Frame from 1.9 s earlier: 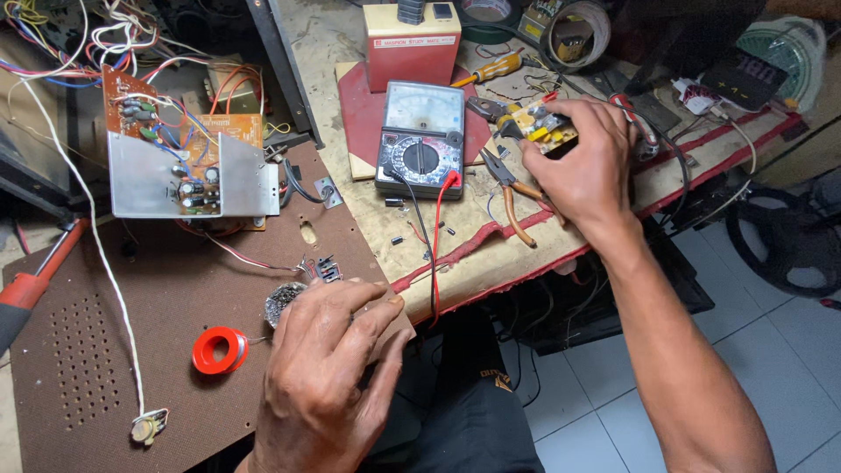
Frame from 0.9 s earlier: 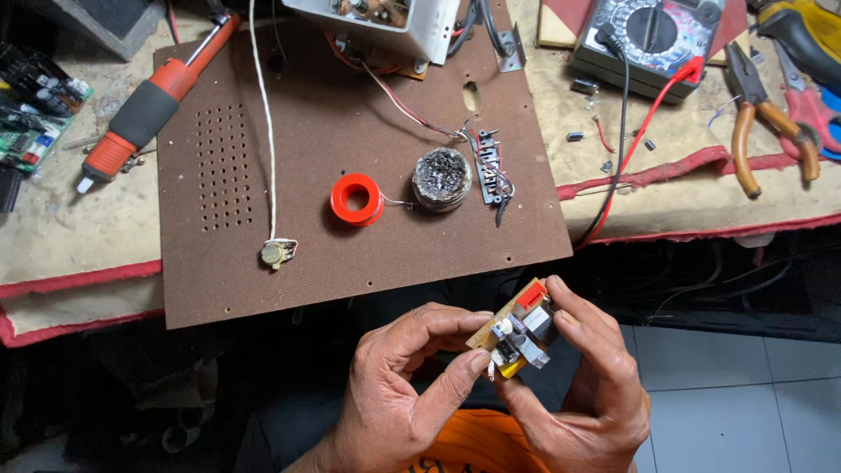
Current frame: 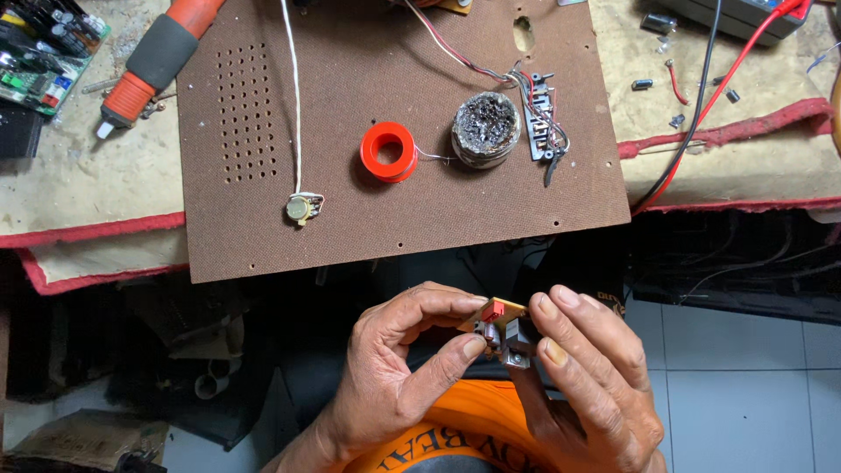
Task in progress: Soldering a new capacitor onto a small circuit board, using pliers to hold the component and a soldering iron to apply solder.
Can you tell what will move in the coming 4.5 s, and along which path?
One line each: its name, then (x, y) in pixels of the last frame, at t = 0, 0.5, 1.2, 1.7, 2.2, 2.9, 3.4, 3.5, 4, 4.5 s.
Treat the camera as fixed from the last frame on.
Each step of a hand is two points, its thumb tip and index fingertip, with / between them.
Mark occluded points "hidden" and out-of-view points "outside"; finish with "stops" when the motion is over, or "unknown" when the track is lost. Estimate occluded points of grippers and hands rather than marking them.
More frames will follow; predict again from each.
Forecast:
small yellow circuit board: (502, 331) (481, 332) (477, 351) (483, 340) (488, 332) (489, 335) (484, 334) stops
left hand: (479, 344)/(483, 314) (469, 343)/(469, 317) (446, 356)/(470, 294) (445, 354)/(457, 309) (455, 354)/(457, 319) (457, 360)/(456, 324) (460, 361)/(451, 328) (461, 360)/(452, 329) (465, 361)/(453, 337) (462, 359)/(451, 340)
right hand: (512, 358)/(545, 347) (497, 364)/(523, 352) (498, 394)/(505, 310) (528, 367)/(507, 308) (536, 350)/(519, 306) (539, 352)/(518, 307) (533, 345)/(509, 299) stops

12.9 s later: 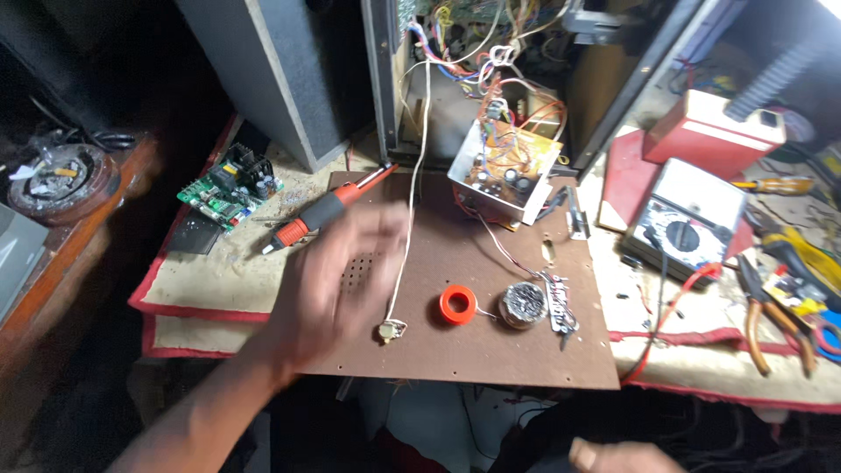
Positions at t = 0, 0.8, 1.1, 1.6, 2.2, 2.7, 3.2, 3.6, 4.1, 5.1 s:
green and orange circuit board with metal heatsink: (506, 164) (506, 159) (519, 142) (530, 124) (508, 163) (503, 125) (530, 123) (531, 121) (527, 119) (507, 165)
left hand: (399, 257)/(405, 218) (460, 189)/(453, 159) (484, 187)/(476, 165) (483, 183)/(485, 171) (484, 160)/(470, 127) (450, 135)/(445, 103) (490, 173)/(477, 113) (483, 194)/(487, 171) (480, 197)/(480, 168) (466, 197)/(455, 148)
right hand: (558, 440)/(582, 444) (525, 202)/(531, 199) (547, 182)/(554, 176) (558, 168)/(564, 178) (531, 221)/(531, 228) (539, 210)/(551, 200) (553, 202)/(566, 187) (556, 195)/(572, 178) (538, 196)/(553, 181) (548, 216)/(548, 211)

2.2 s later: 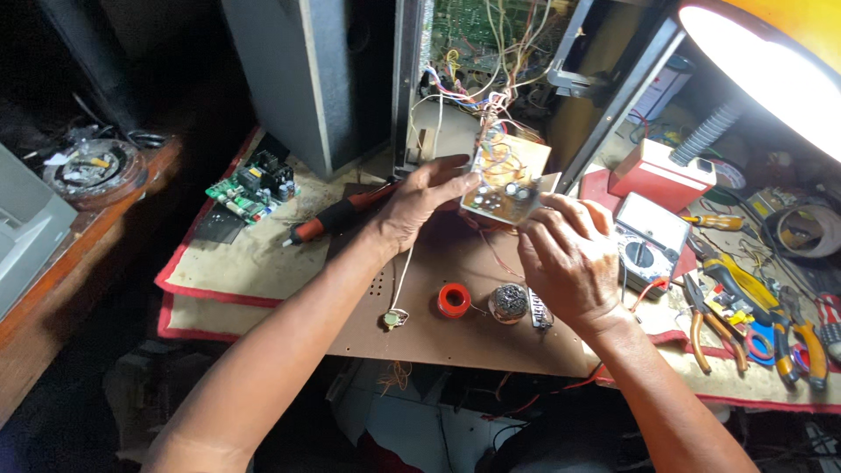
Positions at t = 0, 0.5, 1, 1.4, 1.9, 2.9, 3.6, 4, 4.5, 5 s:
green and orange circuit board with metal heatsink: (509, 177) (506, 149) (524, 151) (523, 151) (520, 150) (502, 185) (502, 178) (502, 170) stops
red solder wire spool: (453, 300) (453, 300) (453, 300) (453, 300) (453, 300) (453, 300) (453, 300) (453, 300) (456, 301) (493, 330)
left hand: (489, 175)/(475, 152) (463, 155)/(459, 130) (492, 186)/(484, 140) (482, 206)/(485, 189) (479, 210)/(479, 187) (468, 209)/(460, 168) (464, 187)/(464, 165) (441, 212)/(439, 189) (472, 309)/(484, 283) (519, 329)/(533, 294)
right hand: (523, 224)/(523, 230) (529, 218)/(539, 210) (539, 218)/(549, 205) (541, 212)/(554, 199) (526, 213)/(538, 201) (534, 229)/(534, 226) (592, 276)/(589, 267) (661, 355)/(659, 350) (701, 396)/(707, 381) (663, 403)/(677, 369)

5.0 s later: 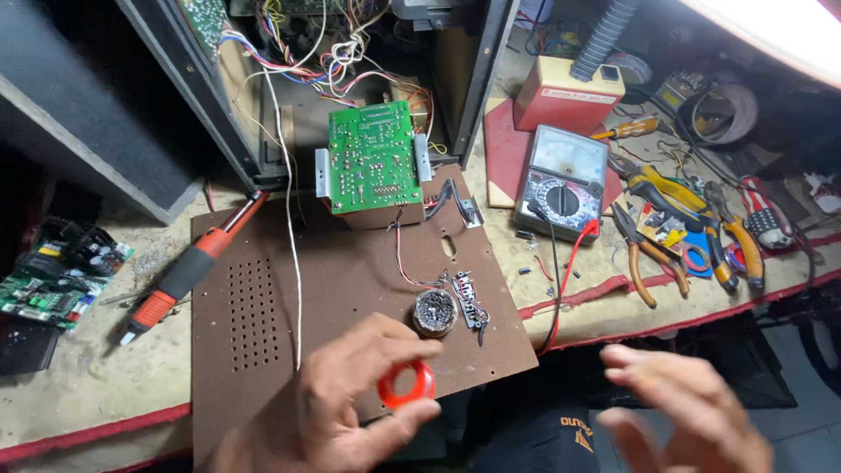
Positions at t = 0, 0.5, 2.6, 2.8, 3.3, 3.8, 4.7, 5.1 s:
red solder wire spool: (407, 384) (434, 402) (325, 131) (332, 139) (337, 151) (338, 154) stops
wooden-handled soldering iron: hidden hidden (611, 305) (534, 271) (504, 240) (492, 252) (486, 246) (485, 244)
left hand: (426, 406)/(434, 345) (448, 410)/(468, 376) (358, 146)/(349, 151) (359, 150)/(348, 156) (361, 155)/(351, 163) (359, 156)/(349, 167) stops
right hand: (616, 408)/(623, 361) (500, 402)/(489, 385) (615, 305)/(634, 323) (572, 310)/(601, 283) (515, 257)/(543, 240) (494, 271)/(526, 250) (487, 262)/(515, 241) (484, 257)/(510, 237)

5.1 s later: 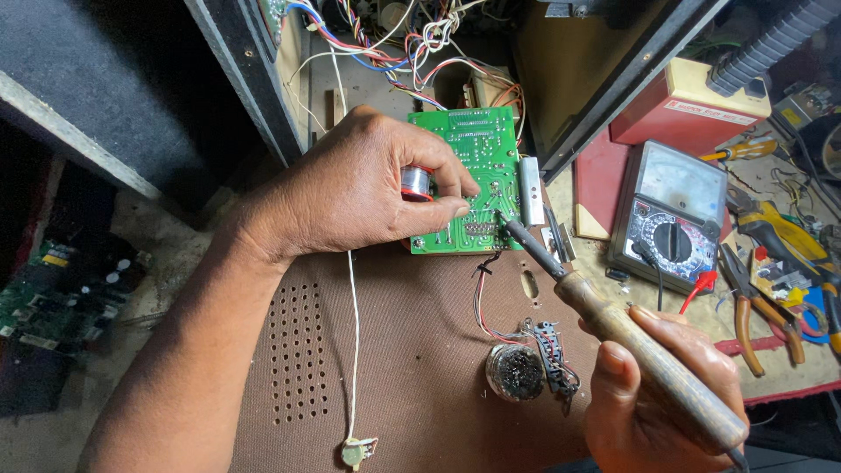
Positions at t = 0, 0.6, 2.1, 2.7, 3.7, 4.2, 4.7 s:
red solder wire spool: (415, 183) (415, 184) (420, 190) (422, 191) (433, 200) stops
wooden-handled soldering iron: (612, 326) (613, 319) (620, 316) (621, 316) (630, 319) stops
right hand: (617, 349)/(645, 319) (621, 342)/(647, 313) (628, 339)/(656, 311) (630, 341)/(657, 311) (644, 345)/(670, 315) stops

